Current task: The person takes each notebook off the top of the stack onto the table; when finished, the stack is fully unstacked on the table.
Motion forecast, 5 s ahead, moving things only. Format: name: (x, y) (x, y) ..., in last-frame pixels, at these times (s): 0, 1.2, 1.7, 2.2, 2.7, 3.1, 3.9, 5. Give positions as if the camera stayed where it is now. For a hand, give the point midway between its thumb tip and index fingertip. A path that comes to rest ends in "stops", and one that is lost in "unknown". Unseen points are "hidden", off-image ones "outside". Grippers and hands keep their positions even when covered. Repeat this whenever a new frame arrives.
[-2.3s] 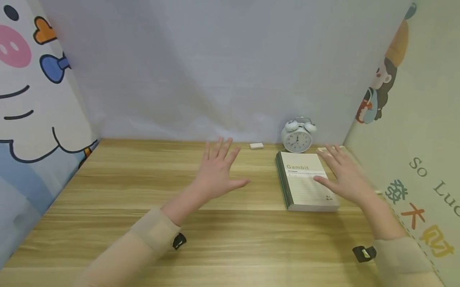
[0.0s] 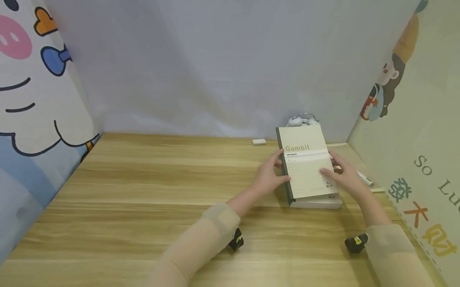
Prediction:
cream Gambit notebook: (306, 162) (260, 166) (257, 174) stops
cream Gambit notebook: (316, 199) (316, 199) (316, 199) (316, 199) (316, 199) (316, 199) (306, 176) (309, 174)
left hand: (281, 162) (238, 163) (236, 171) (239, 170) (265, 171) (281, 173) (284, 175) (287, 174)
right hand: (316, 157) (272, 171) (269, 177) (274, 176) (300, 170) (311, 173) (316, 176) (313, 173)

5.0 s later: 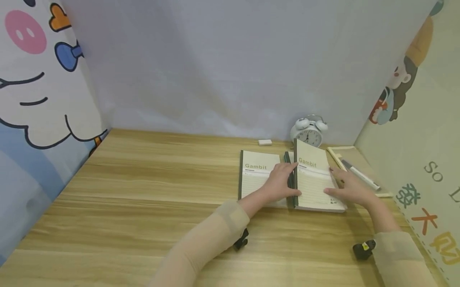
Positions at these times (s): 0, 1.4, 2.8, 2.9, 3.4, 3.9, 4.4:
cream Gambit notebook: (317, 175) (264, 161) (215, 173) stops
left hand: (292, 175) (240, 158) (199, 169) (198, 169) (208, 160) (233, 160) (261, 167)
right hand: (319, 176) (274, 163) (227, 173) (227, 173) (237, 166) (270, 162) (306, 164)

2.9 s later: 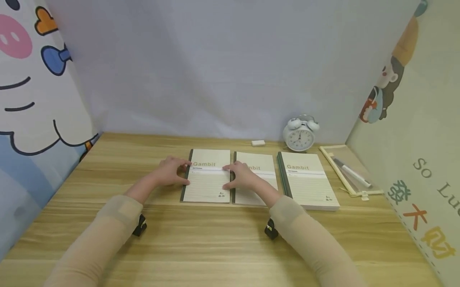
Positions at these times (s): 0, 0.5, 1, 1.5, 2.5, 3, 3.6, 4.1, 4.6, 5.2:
cream Gambit notebook: (307, 179) (307, 179) (307, 179) (307, 179) (307, 179) (308, 178) (310, 176) (309, 173) (296, 160) (277, 141)
left hand: (191, 171) (201, 162) (226, 162) (254, 168) (285, 179) (283, 180) (285, 177) (284, 173) (269, 162) (250, 147)
right hand: (221, 175) (230, 168) (262, 162) (299, 164) (314, 176) (312, 178) (314, 177) (317, 173) (307, 162) (291, 144)

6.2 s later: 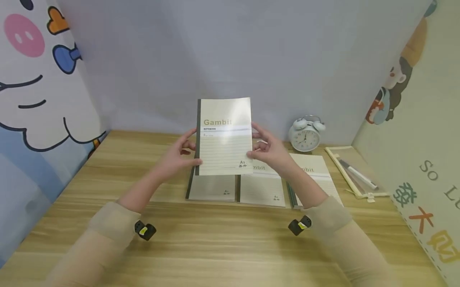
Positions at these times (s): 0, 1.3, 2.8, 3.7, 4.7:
cream Gambit notebook: (224, 136) (171, 166) (165, 170) stops
left hand: (199, 143) (155, 169) (178, 154) (237, 158) (285, 174)
right hand: (245, 139) (187, 171) (201, 154) (274, 148) (316, 165)

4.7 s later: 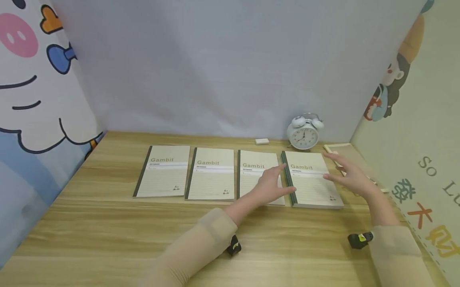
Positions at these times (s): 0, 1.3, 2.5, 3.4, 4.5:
cream Gambit notebook: (311, 178) (313, 177) (310, 162) (285, 143) (212, 159)
left hand: (284, 173) (287, 177) (283, 162) (260, 145) (187, 159)
right hand: (315, 163) (312, 173) (313, 158) (294, 141) (232, 151)

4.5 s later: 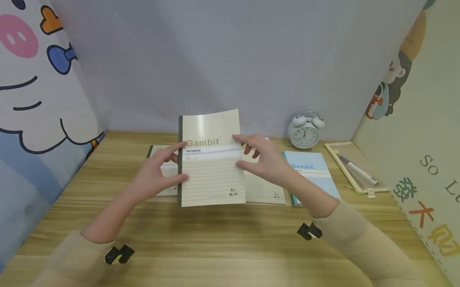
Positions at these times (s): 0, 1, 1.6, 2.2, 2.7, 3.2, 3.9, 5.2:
cream Gambit notebook: (211, 159) (156, 217) (143, 233) (140, 240) stops
left hand: (187, 159) (146, 197) (137, 214) (135, 219) (147, 201) (174, 181) (249, 173) (287, 177)
right hand: (231, 150) (181, 202) (171, 217) (169, 222) (185, 213) (232, 182) (304, 153) (313, 170)

